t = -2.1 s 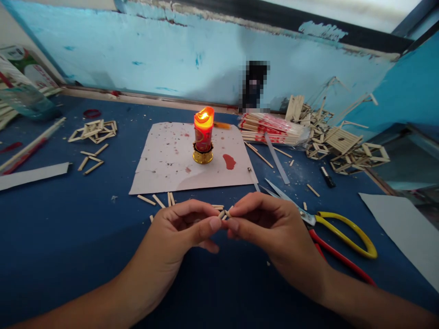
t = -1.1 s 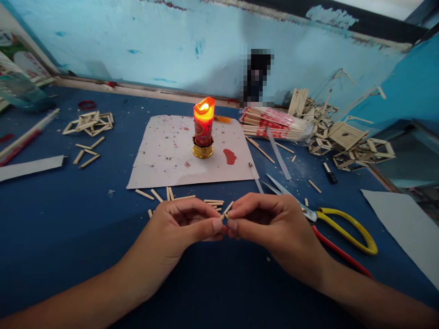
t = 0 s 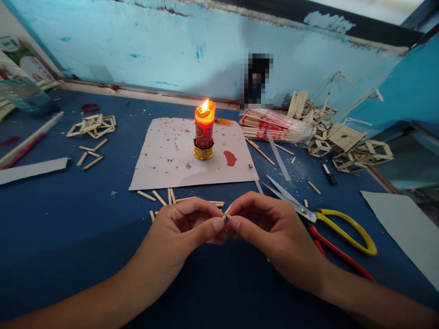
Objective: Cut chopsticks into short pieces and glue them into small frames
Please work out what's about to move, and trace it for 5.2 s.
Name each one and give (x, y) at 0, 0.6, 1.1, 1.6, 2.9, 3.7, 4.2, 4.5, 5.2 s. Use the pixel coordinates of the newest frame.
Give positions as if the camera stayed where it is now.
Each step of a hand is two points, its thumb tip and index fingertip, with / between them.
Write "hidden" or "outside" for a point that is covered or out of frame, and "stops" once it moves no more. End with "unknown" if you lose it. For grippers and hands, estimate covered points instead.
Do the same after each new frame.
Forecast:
two short wooden sticks glued in an L shape: (226, 217) (226, 223) (226, 222) (230, 220) (232, 236) (229, 240) (231, 236) (234, 238) (231, 233)
left hand: (230, 220)/(226, 221) (231, 226)/(229, 228) (235, 231)/(230, 233) (233, 226)/(228, 225) (233, 231)/(231, 241) (232, 247)/(225, 269) (226, 240)/(218, 269) (228, 245)/(223, 273) (226, 236)/(228, 258)
right hand: (227, 222)/(227, 222) (226, 231)/(225, 231) (226, 230)/(225, 234) (229, 234)/(227, 214) (232, 240)/(233, 241) (229, 245)/(228, 237) (235, 257)/(231, 237) (236, 261)/(234, 227) (240, 234)/(237, 227)

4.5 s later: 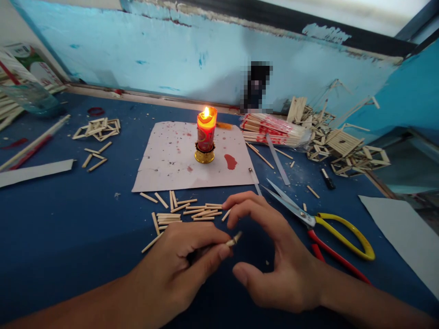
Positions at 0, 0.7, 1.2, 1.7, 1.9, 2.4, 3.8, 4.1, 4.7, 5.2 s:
two short wooden sticks glued in an L shape: (234, 240) (231, 234) (224, 237) (227, 241) (226, 244) (226, 236) (226, 229) (227, 237) (227, 240) (229, 219)
left hand: (228, 247)/(223, 274) (226, 237)/(228, 260) (223, 241)/(224, 232) (223, 243)/(226, 244) (226, 248)/(227, 245) (226, 229)/(229, 226) (229, 243)/(230, 219) (221, 237)/(227, 231) (227, 238)/(231, 244) (225, 223)/(220, 219)
right hand: (236, 263)/(234, 229) (240, 236)/(236, 229) (237, 245)/(233, 248) (236, 248)/(229, 255) (234, 248)/(227, 251) (234, 234)/(231, 228) (234, 235)/(234, 234) (235, 246)/(232, 250) (234, 245)/(230, 249) (228, 256)/(233, 207)

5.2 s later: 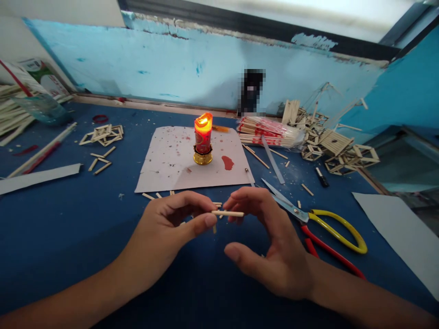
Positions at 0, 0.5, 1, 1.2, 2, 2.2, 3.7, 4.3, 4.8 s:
two short wooden sticks glued in an L shape: (224, 214) (214, 204) (221, 174) (216, 113) (205, 115) (206, 113) (213, 222) (227, 226) (222, 234)
left hand: (220, 217)/(215, 214) (216, 207)/(210, 207) (224, 218)/(217, 207) (232, 240)/(226, 240) (230, 272)/(230, 276) (229, 278)/(231, 280) (209, 239)/(199, 233) (215, 229)/(211, 225) (214, 228)/(215, 228)
right hand: (223, 247)/(227, 203) (221, 221)/(217, 223) (234, 181)/(232, 194) (230, 124)/(231, 140) (220, 115)/(224, 136) (220, 114)/(223, 133) (226, 226)/(221, 246) (233, 229)/(224, 239) (231, 231)/(224, 244)

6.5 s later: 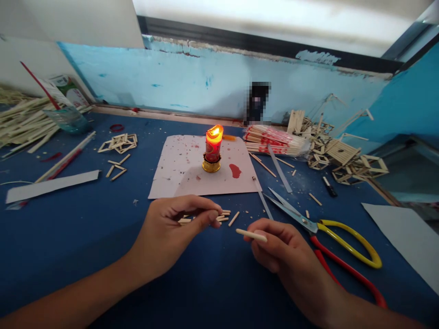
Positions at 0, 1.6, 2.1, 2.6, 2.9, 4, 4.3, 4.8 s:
translucent hot glue stick: (266, 207) (266, 207) (266, 207) (266, 207) (266, 207) (271, 217) (277, 212) (257, 248)
two short wooden sticks glued in an L shape: (249, 235) (251, 211) (244, 214) (231, 233) (231, 242) (238, 199) stops
right hand: (252, 229)/(246, 244) (258, 216)/(252, 225) (258, 219)/(252, 234) (241, 231)/(245, 251) (233, 247)/(236, 257) (261, 190)/(266, 195) (261, 193)/(263, 199) (251, 242)/(260, 251)

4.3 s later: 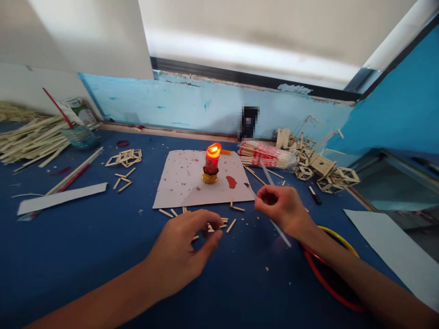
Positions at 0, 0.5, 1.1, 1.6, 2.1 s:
translucent hot glue stick: (270, 218) (253, 248) (256, 244) (264, 218) (259, 216)
short wooden chopstick piece: hidden hidden (229, 233) (241, 268) hidden
left hand: (216, 230)/(222, 227) (233, 242)/(222, 238) (234, 236)/(230, 242) (237, 269)/(244, 281) (243, 266)/(242, 291)
right hand: (255, 201)/(258, 207) (247, 243)/(254, 249) (251, 235)/(257, 243) (254, 203)/(259, 207) (249, 267)/(245, 270)

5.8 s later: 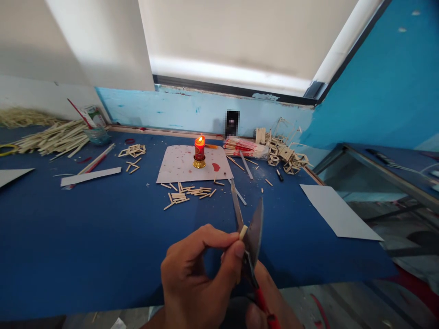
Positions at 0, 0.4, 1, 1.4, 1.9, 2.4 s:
scissors with red and yellow handles: hidden hidden (247, 262) (242, 257) (253, 257) (260, 243)
short wooden chopstick piece: (243, 233) (240, 233) (240, 232) (234, 226) (247, 228) (234, 226)
left hand: (238, 242)/(241, 248) (235, 242)/(238, 248) (235, 241)/(238, 249) (230, 237)/(233, 243) (243, 243)/(247, 252) (233, 230)/(234, 224)

